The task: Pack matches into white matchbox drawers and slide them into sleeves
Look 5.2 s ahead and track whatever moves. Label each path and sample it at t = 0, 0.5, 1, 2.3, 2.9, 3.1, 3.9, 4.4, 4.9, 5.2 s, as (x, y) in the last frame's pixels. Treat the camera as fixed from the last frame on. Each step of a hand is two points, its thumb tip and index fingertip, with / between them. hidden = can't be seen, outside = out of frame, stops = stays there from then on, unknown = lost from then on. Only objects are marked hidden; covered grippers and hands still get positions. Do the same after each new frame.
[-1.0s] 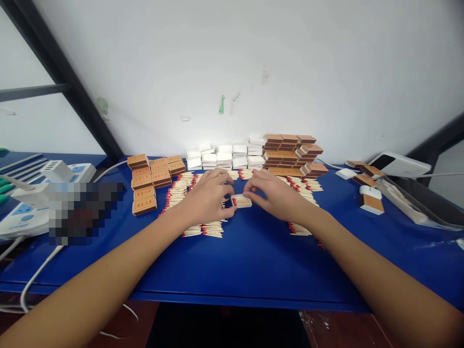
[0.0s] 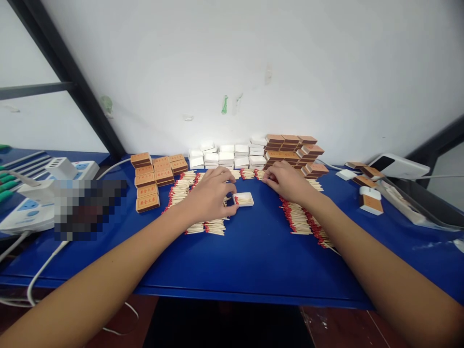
pinch of red-tipped matches: hidden hidden hidden hidden (258, 181) (255, 182) (243, 199) (243, 198) hidden hidden
right hand: (264, 179)/(267, 182) (254, 183)/(257, 186) (259, 181)/(260, 183) (261, 179)/(263, 183) (261, 179)/(266, 183) (256, 181)/(261, 185) (246, 196)/(249, 200) (248, 195)/(251, 199) (249, 194)/(252, 199) (250, 190)/(249, 194)

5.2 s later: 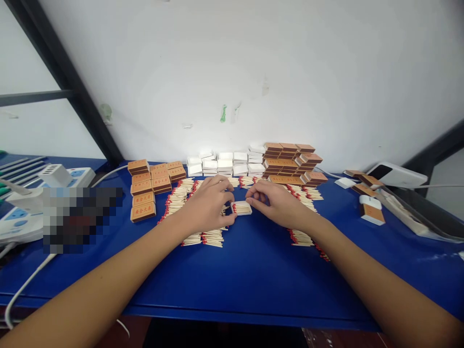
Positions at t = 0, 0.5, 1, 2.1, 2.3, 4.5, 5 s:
right hand: (249, 200)/(249, 204) (252, 191)/(254, 195) (252, 193)/(255, 196) (259, 196)/(261, 201) (253, 195)/(256, 200) (248, 191)/(245, 192) (250, 191)/(253, 197)

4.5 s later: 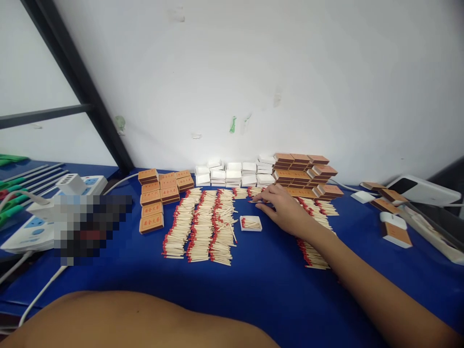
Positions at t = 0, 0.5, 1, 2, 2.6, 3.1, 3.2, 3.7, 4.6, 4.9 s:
pinch of red-tipped matches: hidden (256, 205) (257, 207) hidden (271, 204) (251, 217) (251, 218) hidden hidden hidden
right hand: (258, 202)/(254, 203) (259, 202)/(263, 208) (261, 204)/(265, 209) (282, 209)/(282, 210) (274, 202)/(274, 206) (254, 215)/(259, 220) (253, 215)/(257, 221) (262, 217)/(266, 222) (273, 199)/(274, 202) (273, 201)/(274, 203)

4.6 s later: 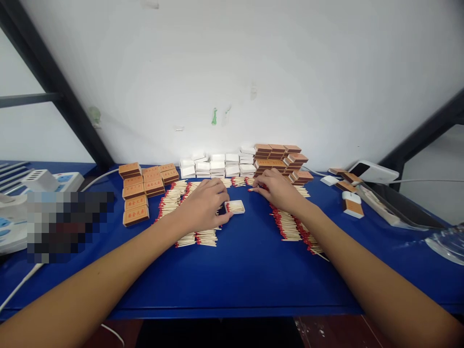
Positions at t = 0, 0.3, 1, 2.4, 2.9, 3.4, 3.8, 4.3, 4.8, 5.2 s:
pinch of red-tipped matches: (252, 189) (253, 190) (235, 202) hidden hidden hidden hidden hidden hidden hidden
pinch of red-tipped matches: hidden hidden hidden (253, 190) (252, 192) (236, 201) hidden hidden hidden hidden
right hand: (254, 187)/(255, 190) (254, 189)/(255, 192) (238, 198)/(241, 203) (255, 188)/(257, 193) (251, 192)/(254, 194) (240, 195)/(243, 202) (242, 193)/(240, 195) (244, 191)/(242, 188) (243, 191)/(240, 189) (242, 192)/(244, 195)

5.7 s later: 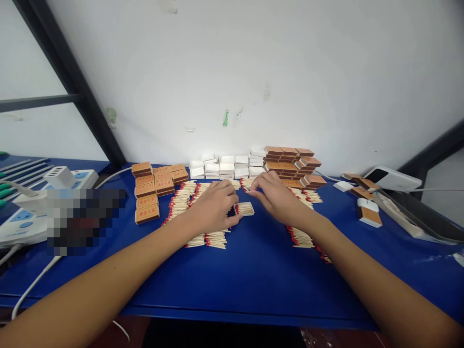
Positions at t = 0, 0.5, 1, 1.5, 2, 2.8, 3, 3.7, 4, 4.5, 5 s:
pinch of red-tipped matches: (248, 192) (243, 205) hidden hidden hidden hidden hidden hidden hidden hidden hidden
pinch of red-tipped matches: hidden hidden hidden (250, 194) (255, 195) (257, 197) (256, 198) (249, 201) (242, 209) (243, 207) hidden
right hand: (250, 191)/(252, 197) (246, 201)/(246, 208) (252, 195)/(245, 192) (254, 192)/(255, 194) (261, 192)/(265, 197) (262, 193)/(264, 198) (260, 194)/(262, 199) (250, 198)/(255, 203) (243, 206)/(247, 211) (245, 202)/(247, 208) (250, 195)/(246, 196)

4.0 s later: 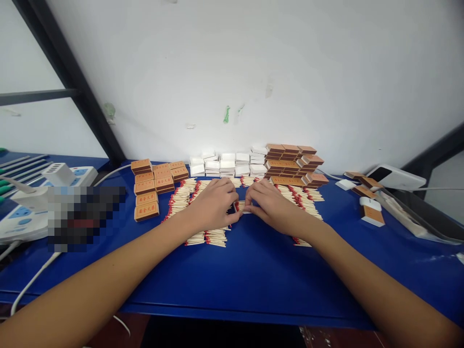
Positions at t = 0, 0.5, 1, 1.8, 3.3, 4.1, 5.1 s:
right hand: (244, 204)/(248, 209) (246, 200)/(248, 206) (251, 193)/(247, 194) (252, 192)/(246, 188) (249, 200)/(250, 204) (254, 189)/(248, 185) (253, 191)/(254, 194)

